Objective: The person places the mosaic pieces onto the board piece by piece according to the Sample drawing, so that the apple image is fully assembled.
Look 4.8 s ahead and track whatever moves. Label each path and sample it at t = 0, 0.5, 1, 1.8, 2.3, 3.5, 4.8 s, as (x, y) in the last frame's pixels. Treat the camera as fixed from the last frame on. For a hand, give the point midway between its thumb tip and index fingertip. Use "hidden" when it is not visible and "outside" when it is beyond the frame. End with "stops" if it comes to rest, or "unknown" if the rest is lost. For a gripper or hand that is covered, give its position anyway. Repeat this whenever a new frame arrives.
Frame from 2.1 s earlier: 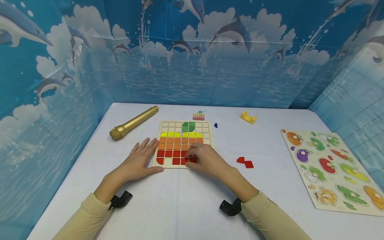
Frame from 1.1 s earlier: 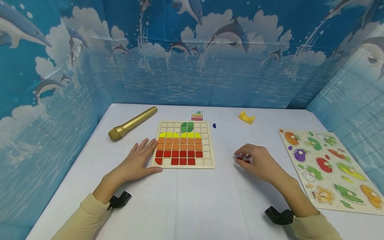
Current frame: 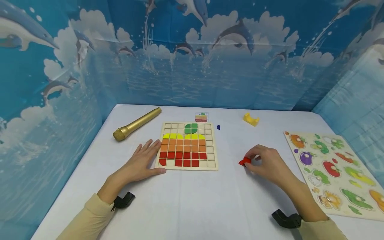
red square mosaic tile: (247, 161) (214, 157) (183, 160) (171, 163) stops
right hand: (251, 162) (217, 159) (185, 163) (173, 165) (174, 165) (234, 155) (246, 164)

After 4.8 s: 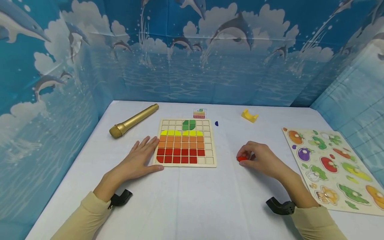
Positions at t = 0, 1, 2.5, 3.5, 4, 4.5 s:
red quarter-circle mosaic tile: (242, 159) (211, 160) (200, 160) stops
small blue semicircle mosaic piece: (217, 123) (217, 123) (217, 123) (217, 122) (216, 122) (195, 120)
right hand: (245, 161) (212, 157) (206, 159) (223, 121) (220, 121) (200, 121)

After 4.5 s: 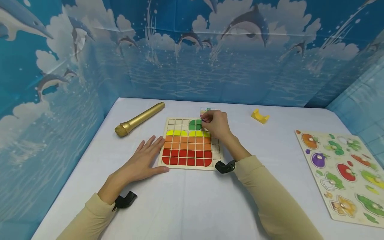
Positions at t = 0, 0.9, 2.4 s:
small blue semicircle mosaic piece: (203, 121) (184, 127) (188, 128)
right hand: (208, 121) (189, 127) (242, 137)

